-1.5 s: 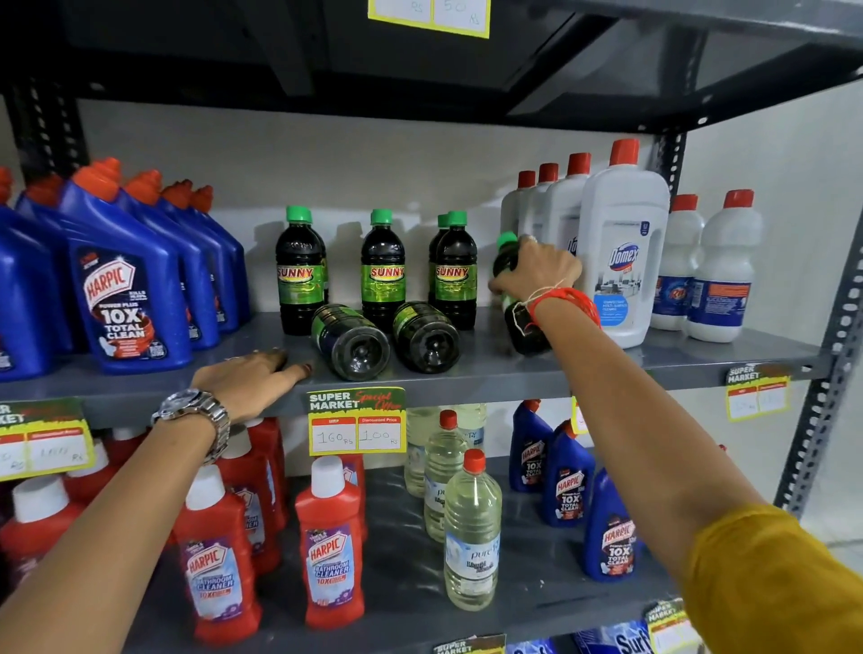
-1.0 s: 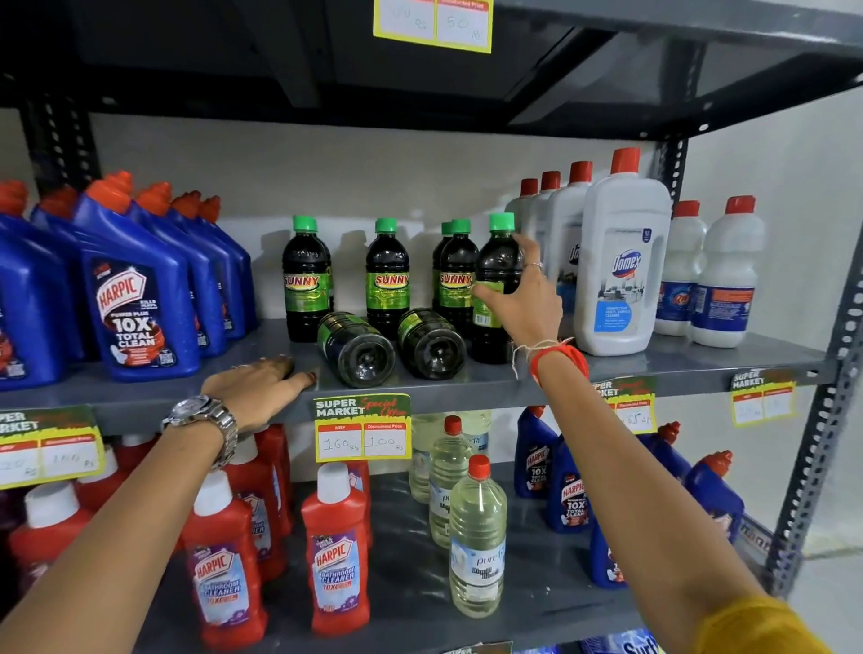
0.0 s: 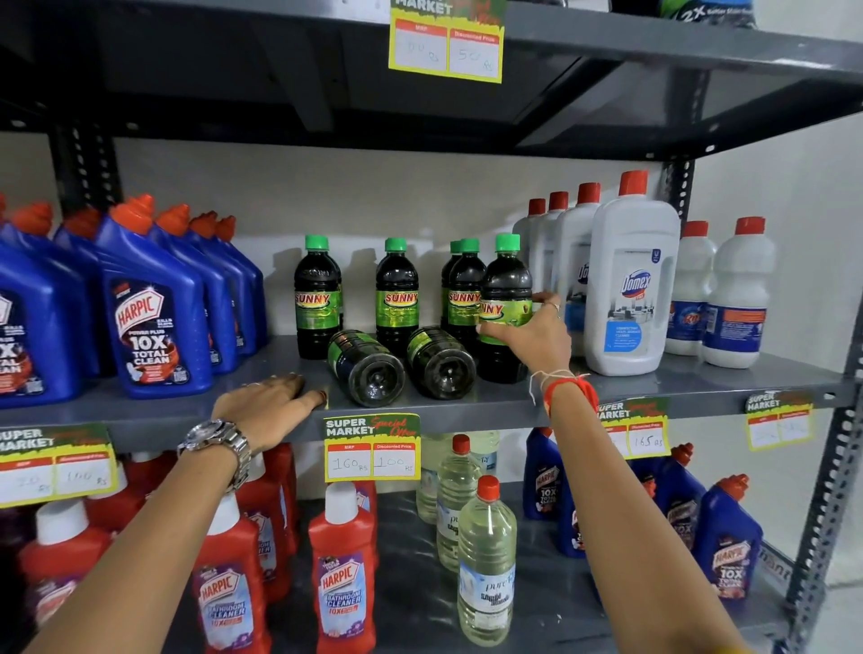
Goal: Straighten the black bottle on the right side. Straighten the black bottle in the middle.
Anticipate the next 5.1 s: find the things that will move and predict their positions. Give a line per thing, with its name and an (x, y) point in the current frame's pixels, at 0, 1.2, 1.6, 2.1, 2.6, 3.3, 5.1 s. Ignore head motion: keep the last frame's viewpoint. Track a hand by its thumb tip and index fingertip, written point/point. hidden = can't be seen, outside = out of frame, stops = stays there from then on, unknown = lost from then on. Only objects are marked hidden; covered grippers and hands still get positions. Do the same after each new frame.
black Sunny bottle with green cap: (440, 361) (440, 361) (438, 365) (420, 289) (427, 321) (420, 312) (421, 308)
left hand: (293, 409)/(312, 384) (305, 404)/(313, 384) (305, 402)/(307, 394) (316, 391)/(307, 388) (315, 399)/(305, 396) (315, 393)/(305, 391) (293, 404)/(271, 396)
right hand: (480, 325)/(531, 303) (465, 284)/(497, 245) (404, 357)/(423, 353) (393, 299)/(437, 247) (402, 338)/(448, 278) (402, 321)/(449, 285) unknown

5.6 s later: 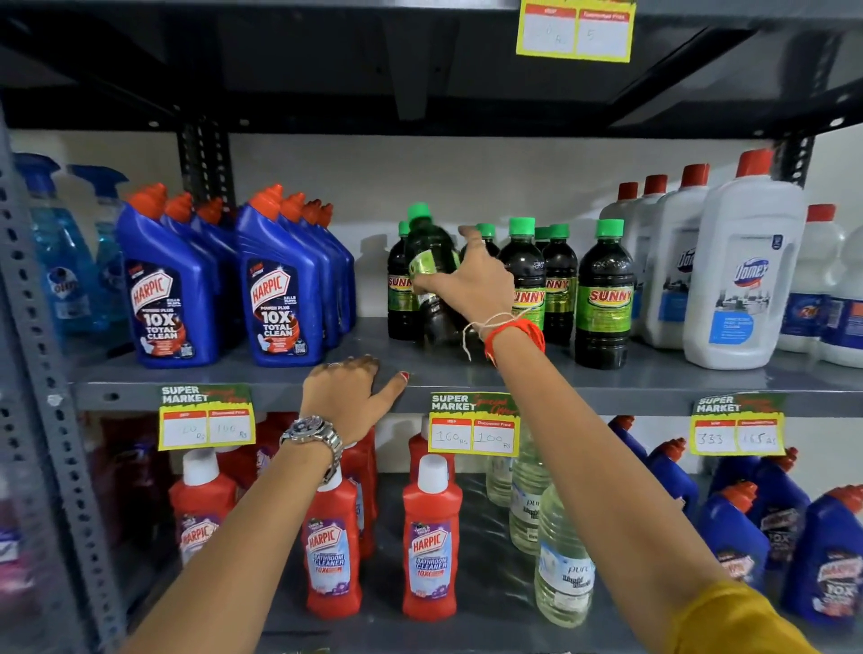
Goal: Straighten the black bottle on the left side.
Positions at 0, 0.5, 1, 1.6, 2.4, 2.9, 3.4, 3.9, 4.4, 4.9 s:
black Sunny bottle with green cap: (522, 290) (522, 290) (522, 290) (522, 290) (522, 290) (536, 259) (508, 295) stops
black Sunny bottle with green cap: (434, 276) (415, 295) (417, 295) (420, 295) (415, 294) (435, 254) (412, 295) stops
left hand: (405, 376)/(373, 373) (403, 374)/(374, 370) (405, 374)/(378, 363) (405, 374)/(377, 366) (403, 375)/(376, 365) (445, 319)/(397, 285) (418, 355)/(403, 330) (415, 355)/(401, 330) (428, 370)/(374, 356) (427, 378)/(377, 369)
right hand: (411, 277)/(459, 231) (393, 312)/(437, 267) (412, 323)/(441, 289) (402, 329)/(433, 300) (402, 319)/(449, 281) (509, 323)/(567, 278) (488, 347)/(528, 312) (483, 346)/(525, 312) (588, 320)/(618, 302) (578, 340)/(627, 318)

